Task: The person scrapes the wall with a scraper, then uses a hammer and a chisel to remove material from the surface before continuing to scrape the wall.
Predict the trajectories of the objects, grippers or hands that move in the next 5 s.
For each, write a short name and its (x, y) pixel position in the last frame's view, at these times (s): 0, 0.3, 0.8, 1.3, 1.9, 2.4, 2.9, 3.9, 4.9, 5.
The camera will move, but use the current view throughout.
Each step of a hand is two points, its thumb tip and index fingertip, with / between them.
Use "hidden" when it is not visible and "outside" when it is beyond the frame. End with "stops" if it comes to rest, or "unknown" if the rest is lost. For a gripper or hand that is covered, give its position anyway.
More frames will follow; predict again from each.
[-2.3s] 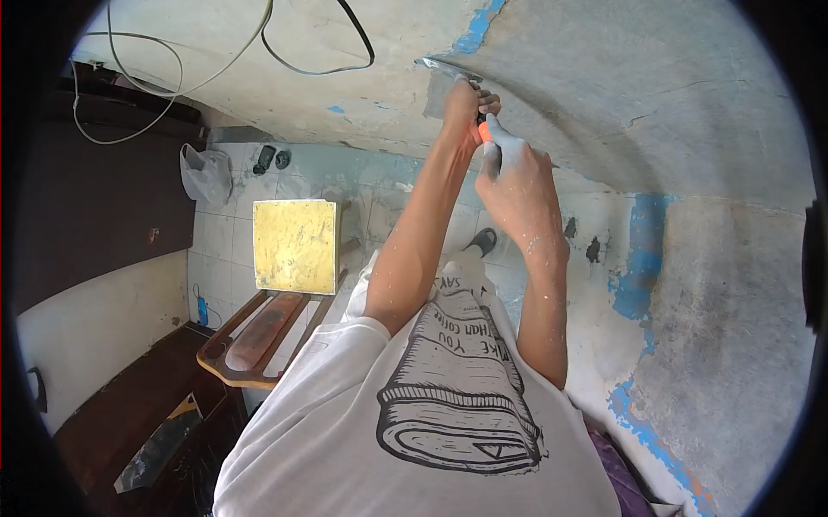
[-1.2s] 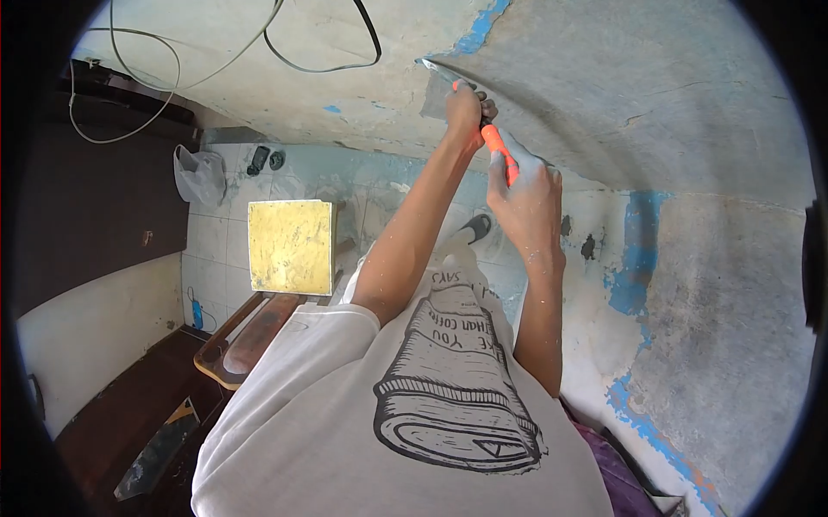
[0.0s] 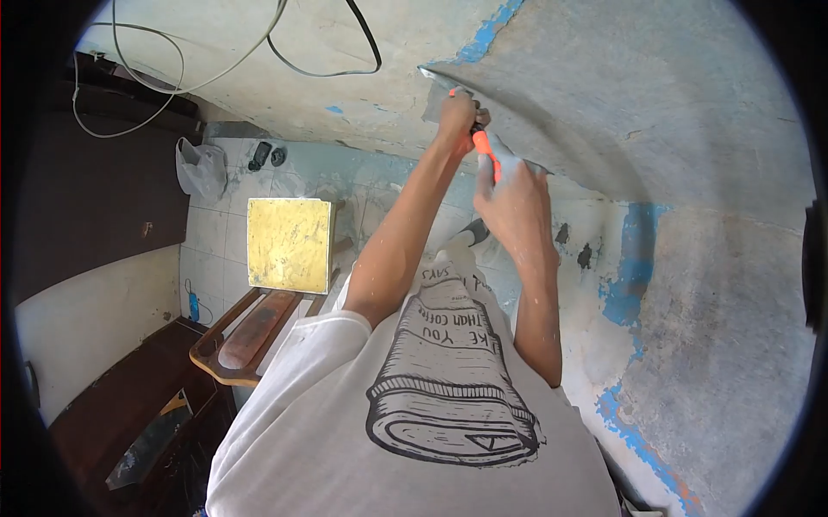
scraper with orange and black handle: (476, 131) (470, 133) (475, 130) (463, 137) (496, 137) (494, 145) (481, 138) stops
left hand: (466, 93)/(467, 97) (462, 92)/(464, 98) (466, 89)/(468, 95) (458, 98)/(458, 101) (480, 93)/(489, 99) (483, 98)/(489, 104) (474, 93)/(478, 100) (474, 94)/(476, 97) (474, 100)/(472, 99) (476, 101)/(472, 101)
right hand: (490, 167)/(494, 149) (481, 166)/(486, 151) (488, 171)/(491, 142) (475, 170)/(478, 145) (510, 180)/(510, 151) (509, 186)/(511, 165) (487, 182)/(491, 154) (497, 173)/(501, 150) (484, 168)/(489, 155) (484, 175)/(489, 162)

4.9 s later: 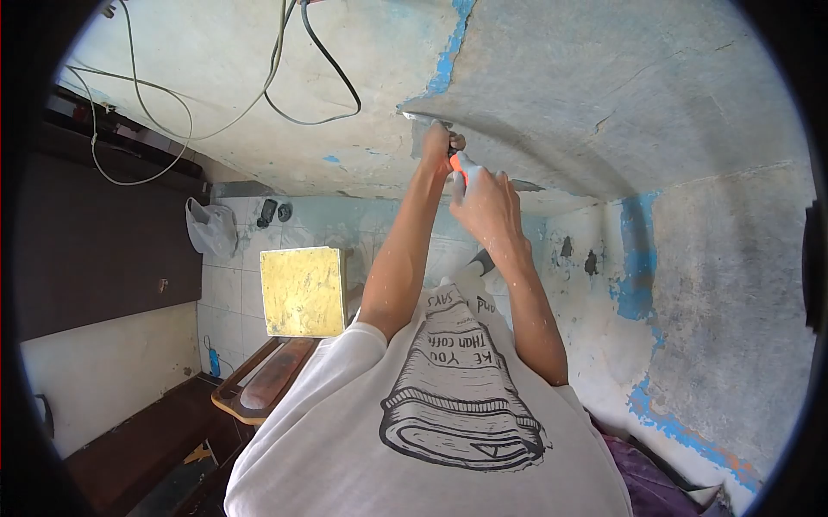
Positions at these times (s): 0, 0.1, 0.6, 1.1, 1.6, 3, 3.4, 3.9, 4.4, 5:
scraper with orange and black handle: (452, 154) (453, 153) (470, 172) (476, 207) (470, 202) (423, 159) (418, 156) (413, 154) (415, 153) (406, 150)
left hand: (448, 127)/(446, 126) (450, 127)/(446, 128) (455, 138)/(464, 145) (471, 167)/(470, 174) (472, 163)/(477, 173) (436, 129)/(435, 136) (435, 132)/(433, 138) (431, 123)/(428, 133) (431, 123)/(427, 130) (426, 126)/(422, 129)
right hand: (460, 178)/(463, 167) (460, 183)/(464, 173) (487, 211)/(492, 199) (490, 235)/(476, 246) (480, 228)/(464, 229) (411, 178)/(415, 166) (402, 174)/(406, 168) (396, 181)/(407, 166) (398, 171)/(407, 155) (383, 169)/(403, 152)

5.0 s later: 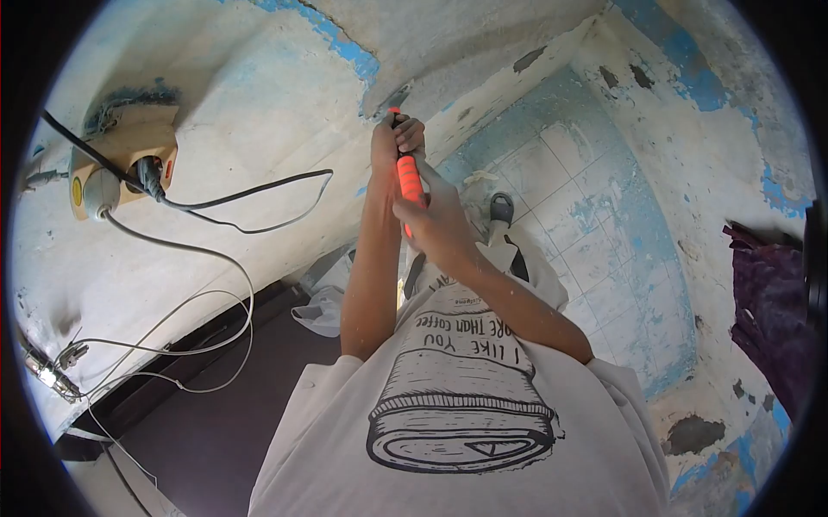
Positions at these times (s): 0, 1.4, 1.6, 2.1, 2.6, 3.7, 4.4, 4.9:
scraper with orange and black handle: (404, 155) (397, 167) (401, 167) (396, 167) (395, 166) (392, 168) (429, 152) (484, 120)
right hand: (403, 204)/(403, 163) (398, 227)/(401, 184) (400, 220)/(405, 170) (393, 224)/(400, 175) (394, 226)/(398, 176) (382, 225)/(391, 186) (442, 195)/(432, 184) (532, 145)/(509, 114)

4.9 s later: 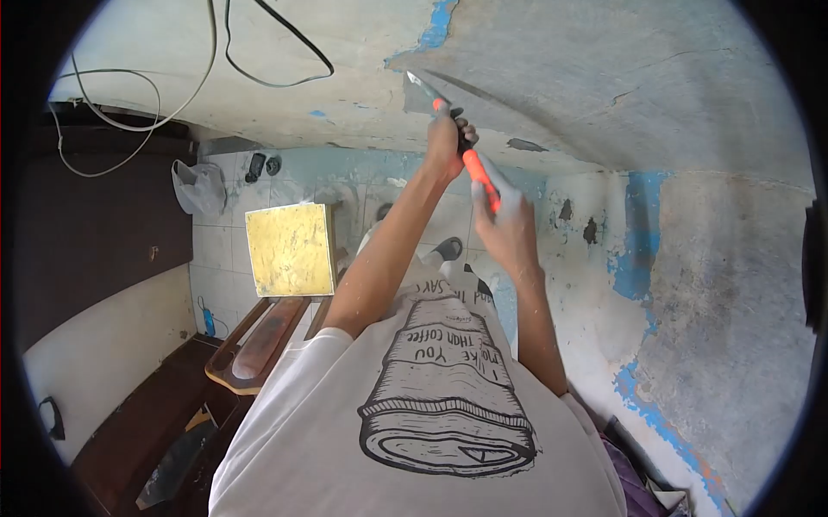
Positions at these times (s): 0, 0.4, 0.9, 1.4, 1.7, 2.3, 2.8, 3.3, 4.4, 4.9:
scraper with orange and black handle: (464, 146) (448, 125) (436, 123) (438, 120) (443, 118) (442, 122) (440, 124) (436, 119) (446, 115) (432, 117)
left hand: (444, 104)/(460, 115) (437, 83)/(443, 96) (431, 83)/(432, 96) (435, 81)/(437, 91) (439, 78)/(439, 89) (435, 80)/(433, 92) (435, 84)/(434, 96) (431, 84)/(431, 94) (436, 82)/(442, 94) (428, 87)/(430, 91)
right hand: (482, 188)/(488, 157) (455, 163)/(462, 139) (438, 158)/(449, 128) (441, 158)/(447, 134) (449, 157)/(456, 134) (447, 167)/(457, 138) (444, 160)/(456, 128) (444, 161)/(449, 128) (457, 147)/(464, 121) (441, 147)/(445, 120)

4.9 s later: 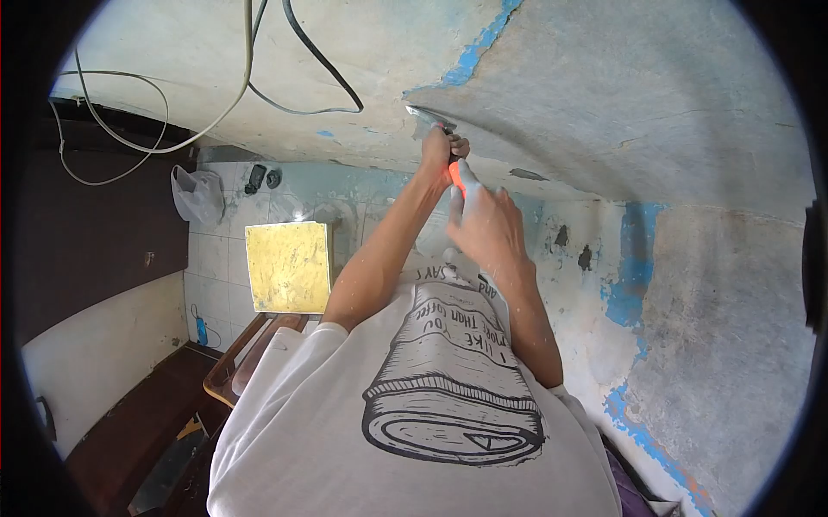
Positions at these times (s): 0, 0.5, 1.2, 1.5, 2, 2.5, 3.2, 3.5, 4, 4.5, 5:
scraper with orange and black handle: (452, 160) (446, 164) (461, 168) (454, 169) (449, 165) (446, 164) (447, 163) (443, 162) (435, 160) (447, 160) (441, 169)
left hand: (446, 125)/(448, 130) (448, 124)/(445, 131) (451, 125)/(456, 133) (441, 122)/(448, 133) (442, 123)/(442, 133) (442, 123)/(441, 130) (444, 122)/(443, 130) (440, 121)/(441, 130) (428, 127)/(428, 135) (439, 117)/(443, 129) (435, 122)/(440, 137)
right hand: (463, 198)/(467, 169) (451, 210)/(465, 169) (472, 217)/(478, 186) (462, 214)/(473, 175) (456, 212)/(468, 169) (453, 215)/(465, 178) (452, 214)/(464, 171) (450, 208)/(457, 174) (446, 203)/(454, 161) (451, 207)/(466, 163) (448, 217)/(460, 178)

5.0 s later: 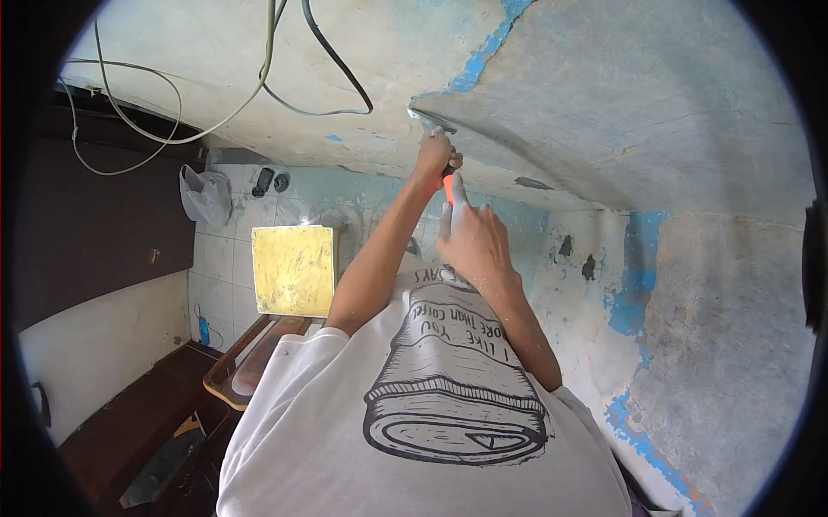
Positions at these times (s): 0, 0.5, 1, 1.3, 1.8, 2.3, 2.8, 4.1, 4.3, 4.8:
scraper with orange and black handle: (446, 172) (467, 175) (470, 175) (466, 171) (463, 174) (458, 171) (455, 194) (452, 167) stops
left hand: (442, 127)/(446, 142) (448, 133)/(464, 144) (455, 134)/(465, 140) (455, 133)/(460, 141) (455, 133)/(460, 142) (453, 134)/(457, 142) (442, 148)/(454, 154) (451, 132)/(449, 142) stops
right hand: (453, 217)/(465, 180) (482, 216)/(487, 187) (475, 206)/(476, 183) (467, 204)/(473, 176) (466, 212)/(469, 185) (471, 209)/(476, 176) (481, 225)/(463, 229) (466, 176)/(458, 187) stops

